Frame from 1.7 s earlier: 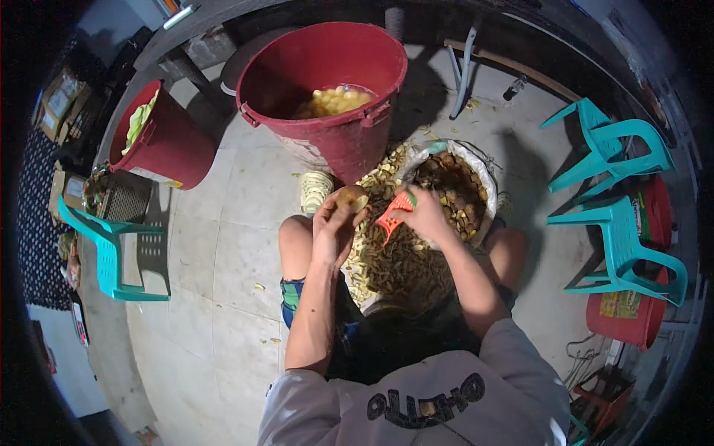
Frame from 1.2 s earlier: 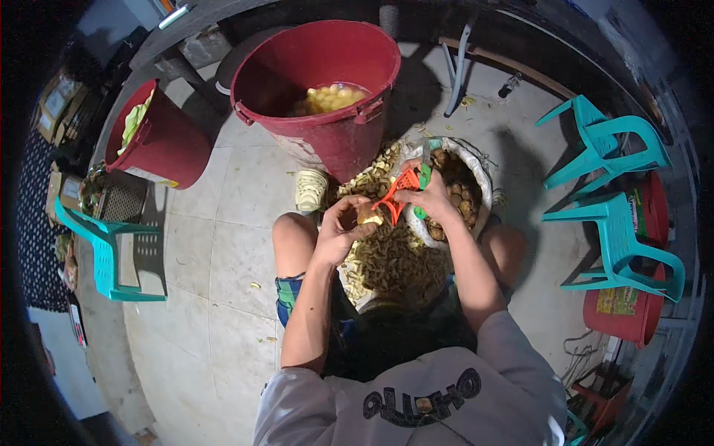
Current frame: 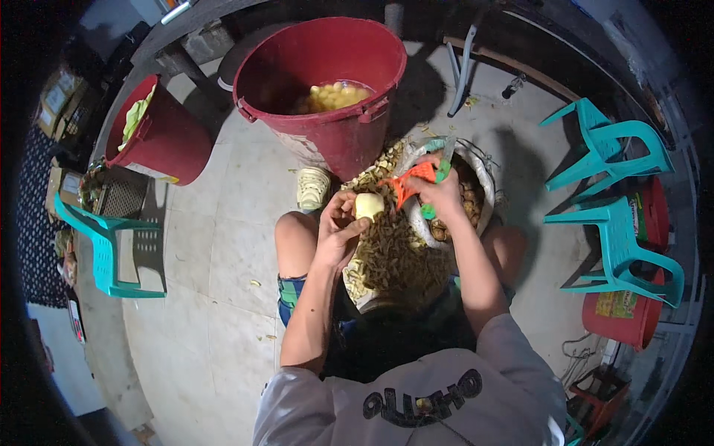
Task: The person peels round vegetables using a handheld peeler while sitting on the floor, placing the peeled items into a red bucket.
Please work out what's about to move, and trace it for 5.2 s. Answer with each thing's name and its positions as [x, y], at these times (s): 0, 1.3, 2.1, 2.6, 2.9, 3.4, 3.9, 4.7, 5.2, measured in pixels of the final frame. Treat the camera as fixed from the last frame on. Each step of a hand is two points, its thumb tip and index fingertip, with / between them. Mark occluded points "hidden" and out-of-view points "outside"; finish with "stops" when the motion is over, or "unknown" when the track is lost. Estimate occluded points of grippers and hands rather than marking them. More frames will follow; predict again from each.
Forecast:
round potato: [368, 206] [367, 203] [367, 200] [368, 203] [367, 206] [365, 205] [365, 206] [365, 203] [355, 192]
left hand: [372, 221]/[359, 198] [367, 218]/[360, 193] [363, 212]/[364, 184] [372, 220]/[364, 187] [372, 227]/[366, 191] [373, 223]/[359, 190] [372, 223]/[352, 199] [365, 221]/[350, 200] [349, 206]/[347, 187]

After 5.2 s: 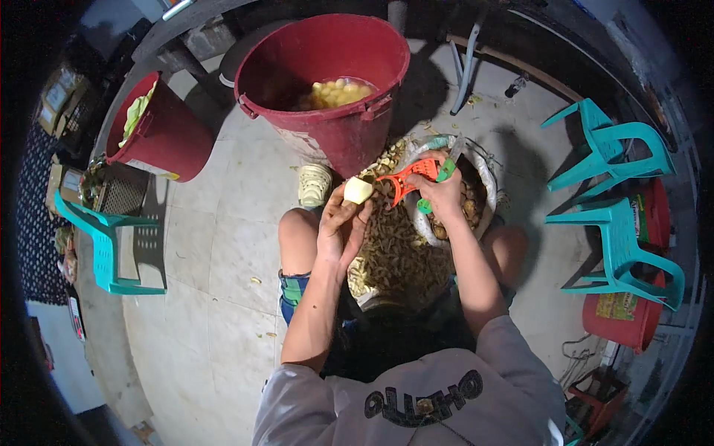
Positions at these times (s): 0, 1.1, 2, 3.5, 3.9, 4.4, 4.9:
orange peeler: [409, 177] [409, 186] [408, 194] [422, 172] [415, 179] [432, 172] [520, 166]
green-handled knife: [446, 168] [447, 173] [440, 172] [460, 165] [454, 168] [469, 165] [542, 178]
round potato: [358, 191] [369, 207] [382, 223] [370, 210] [363, 203] [372, 216] hidden
left hand: [352, 205]/[351, 186] [367, 221]/[364, 190] [389, 242]/[380, 210] [361, 219]/[367, 193] [346, 211]/[362, 188] [350, 203]/[378, 200] [391, 187]/[396, 186]
right hand: [408, 176]/[421, 159] [408, 180]/[421, 162] [406, 192]/[415, 169] [419, 170]/[433, 152] [411, 180]/[425, 159] [432, 168]/[446, 150] [520, 162]/[528, 160]

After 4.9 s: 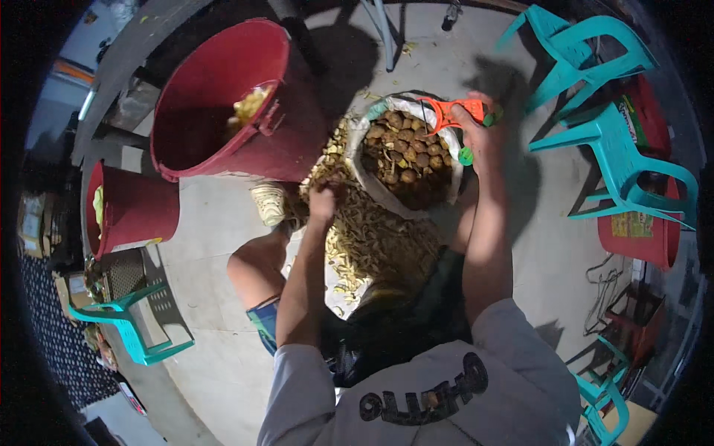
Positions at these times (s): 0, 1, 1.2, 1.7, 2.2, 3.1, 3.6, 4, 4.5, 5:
orange peeler: [455, 113] [447, 136] [431, 141] [340, 186] [351, 172] [348, 174] [340, 190] [345, 165] [340, 173] [335, 187]
green-handled knife: [489, 118] [487, 125] [464, 126] [369, 163] [383, 149] [383, 151] [371, 159] [379, 144] [371, 148] [366, 154]
small oval potato: hidden hidden [375, 153] [307, 222] stops
left hand: [332, 183]/[338, 180] [407, 172]/[408, 163] [374, 164]/[372, 146] [317, 233]/[308, 202] [312, 243]/[303, 211] [308, 242]/[293, 207] [309, 242]/[295, 207] [309, 239]/[297, 204] stops
right hand: [452, 110]/[465, 101] [455, 125]/[470, 113] [431, 137]/[445, 119] [333, 193]/[344, 159] [343, 177]/[351, 150] [343, 173]/[351, 147] [336, 182]/[344, 154] [338, 174]/[347, 147] [334, 180]/[342, 150] [332, 183]/[338, 151]

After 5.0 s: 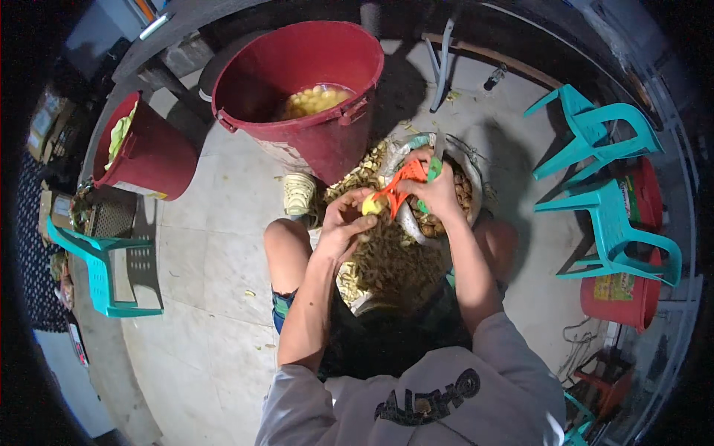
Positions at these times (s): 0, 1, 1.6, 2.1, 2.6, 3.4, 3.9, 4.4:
orange peeler: [400, 185] [385, 208] [379, 216] [408, 185] [404, 173] [409, 173] [380, 195] [384, 190]
green-handled knife: [435, 166] [398, 195] [392, 201] [438, 168] [437, 162] [442, 165] [414, 179] [418, 177]
small oval potato: [373, 205] [358, 194] [358, 193] [361, 202] [368, 208] [369, 199] [344, 210] [347, 211]
left hand: [373, 217]/[371, 190] [365, 212]/[353, 182] [359, 213]/[348, 182] [365, 222]/[354, 188] [368, 229]/[363, 194] [355, 213]/[360, 190] [329, 195]/[343, 196] [339, 198]/[352, 200]
right hand: [400, 181]/[413, 157] [389, 203]/[389, 178] [375, 226]/[383, 201] [400, 190]/[408, 170] [397, 183]/[407, 165] [397, 181]/[412, 162] [380, 190]/[392, 169] [385, 183]/[397, 167]

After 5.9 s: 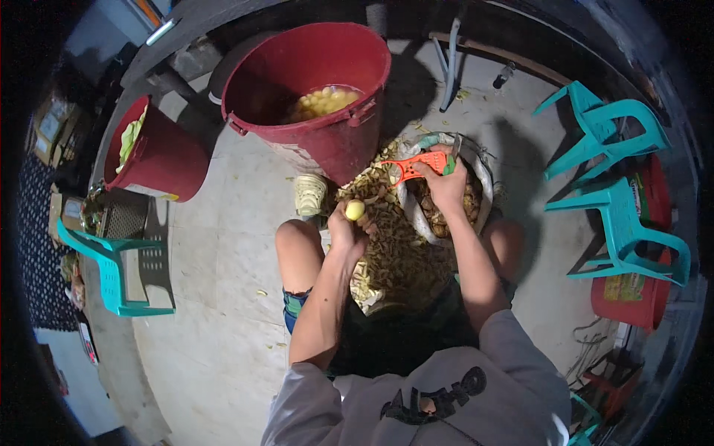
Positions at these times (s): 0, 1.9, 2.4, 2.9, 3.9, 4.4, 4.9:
orange peeler: [415, 166] [514, 169] [494, 165] [427, 178] [414, 185] [405, 189] [408, 191]
green-handled knife: [450, 163] [547, 178] [524, 168] [455, 170] [438, 178] [430, 179] [432, 178]
brown potato: hidden hidden [413, 198] [372, 177] [363, 195] [378, 207] [386, 212]
left hand: [346, 198]/[356, 202] [457, 223]/[450, 215] [415, 200]/[416, 192] [373, 191]/[369, 162] [371, 208]/[365, 180] [387, 221]/[382, 192] [392, 232]/[388, 200]
right hand: [416, 164]/[431, 152] [521, 164]/[532, 163] [498, 160]/[510, 154] [426, 177]/[434, 165] [412, 189]/[418, 171] [402, 191]/[410, 173] [404, 195]/[412, 173]

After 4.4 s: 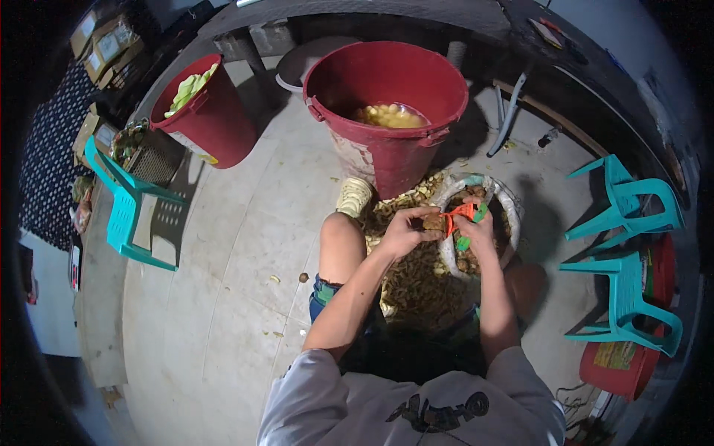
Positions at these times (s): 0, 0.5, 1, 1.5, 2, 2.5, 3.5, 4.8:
orange peeler: [457, 215] [460, 217] [474, 206] [473, 205] [470, 211] [471, 213] [475, 213] [479, 203]
green-handled knife: [481, 212] [483, 211] [498, 206] [498, 206] [495, 209] [494, 208] [498, 210] [499, 205]
brown potato: [433, 223] [439, 230] [441, 220] [444, 218] [445, 215] [441, 216] [444, 218] [449, 221]
left hand: [439, 237]/[440, 212] [440, 248]/[442, 220] [439, 239]/[443, 210] [442, 232]/[443, 205] [445, 226]/[444, 202] [450, 231]/[443, 206] [448, 227]/[445, 208] [446, 236]/[447, 211]
right hand: [455, 216]/[464, 202] [456, 219]/[466, 203] [467, 209]/[478, 197] [466, 209]/[476, 195] [471, 205]/[479, 194] [469, 214]/[475, 196] [477, 205]/[483, 193] [478, 204]/[485, 194]

